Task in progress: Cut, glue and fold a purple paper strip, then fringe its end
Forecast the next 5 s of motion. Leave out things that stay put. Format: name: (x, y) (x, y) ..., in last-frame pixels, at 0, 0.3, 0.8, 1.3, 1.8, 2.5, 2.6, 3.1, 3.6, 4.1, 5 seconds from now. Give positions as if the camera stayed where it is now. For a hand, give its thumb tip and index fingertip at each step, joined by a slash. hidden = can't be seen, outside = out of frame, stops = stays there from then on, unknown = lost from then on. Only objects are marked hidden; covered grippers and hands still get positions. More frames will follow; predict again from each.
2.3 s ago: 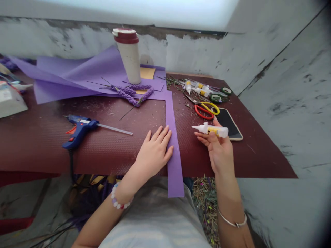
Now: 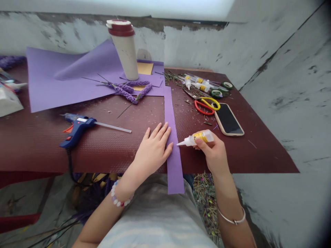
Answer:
small glue bottle with yellow label: (199, 138) (202, 146) (210, 136) (203, 138) (204, 136) (200, 136) (199, 136) (198, 136) (200, 138) (198, 142) (198, 138)
left hand: (171, 142)/(171, 128) (171, 142)/(170, 128) (175, 155)/(175, 139) (174, 151)/(174, 135) stops
right hand: (194, 137)/(195, 139) (197, 141)/(197, 143) (207, 139)/(206, 131) (194, 141)/(197, 133) (200, 135)/(200, 135) (193, 135)/(197, 135) (193, 135)/(195, 135) (192, 135)/(193, 134) (194, 137)/(194, 135) (191, 141)/(194, 141) (190, 140)/(192, 136)

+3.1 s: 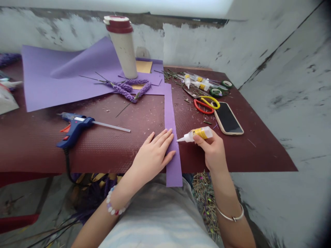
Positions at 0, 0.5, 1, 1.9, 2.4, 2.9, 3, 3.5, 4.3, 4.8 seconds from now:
small glue bottle with yellow label: (198, 135) (200, 137) (198, 141) (198, 137) (198, 141) (200, 142) (200, 142) (202, 138) (199, 138) (199, 141)
right hand: (192, 134)/(193, 133) (194, 136)/(194, 135) (191, 140)/(194, 140) (190, 139)/(192, 135) (191, 142)/(192, 140) (192, 143)/(193, 141) (192, 143)/(193, 141) (196, 137)/(197, 138) (193, 137)/(195, 138) (193, 143)/(196, 142)

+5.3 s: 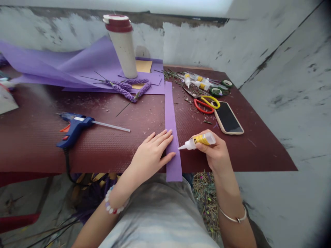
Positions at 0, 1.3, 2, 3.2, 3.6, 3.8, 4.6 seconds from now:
small glue bottle with yellow label: (200, 141) (201, 144) (204, 140) (199, 141) (197, 146) (198, 146) (196, 149)
left hand: (174, 152)/(174, 137) (174, 152)/(174, 137) (171, 146)/(172, 132) (173, 153)/(174, 138) (172, 153)/(173, 138) (172, 151)/(173, 137) (171, 150)/(172, 136)
right hand: (194, 144)/(196, 141) (198, 147)/(198, 141) (201, 141)/(199, 137) (194, 143)/(197, 142) (193, 148)/(195, 146) (193, 149)/(194, 147) (191, 155)/(192, 150)

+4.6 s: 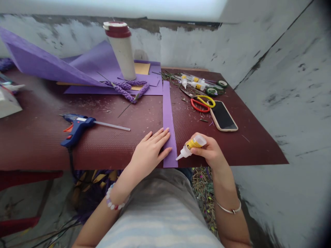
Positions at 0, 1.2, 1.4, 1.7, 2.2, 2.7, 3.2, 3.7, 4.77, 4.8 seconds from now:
small glue bottle with yellow label: (192, 145) (195, 143) (196, 141) (195, 148) (193, 153) (195, 153) stops
right hand: (188, 150)/(188, 146) (190, 149)/(190, 142) (191, 146)/(192, 139) (190, 157)/(188, 150) (190, 165)/(186, 157) (194, 162)/(189, 155) (190, 160)/(187, 153) (192, 162)/(187, 153) (192, 159)/(188, 151) (191, 160)/(188, 152)

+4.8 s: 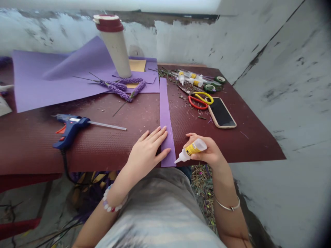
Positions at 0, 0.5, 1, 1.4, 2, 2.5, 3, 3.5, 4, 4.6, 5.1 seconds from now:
purple paper strip: hidden (165, 119) (165, 124) (165, 127) (165, 123) (165, 114) (165, 114) (166, 133) (190, 141) (228, 133) (211, 135)
small glue bottle with yellow label: (191, 149) (193, 145) (205, 116) (205, 78) (210, 65) (207, 65) (196, 68) stops
right hand: (189, 159)/(186, 151) (189, 151)/(188, 143) (200, 120)/(205, 116) (198, 81)/(204, 80) (202, 71)/(206, 66) (203, 65)/(206, 64) (212, 78)/(220, 71) (180, 152)/(182, 139) (194, 146)/(206, 134) (236, 136)/(242, 137) (226, 148)/(231, 150)

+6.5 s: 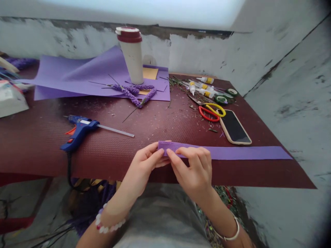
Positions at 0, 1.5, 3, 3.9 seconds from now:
left hand: (167, 148)/(172, 142) (168, 153)/(169, 158) (170, 160)/(171, 154) (165, 156)/(168, 155)
right hand: (174, 156)/(168, 152) (172, 153)/(168, 152) (177, 153)/(176, 157) (177, 153)/(178, 155)

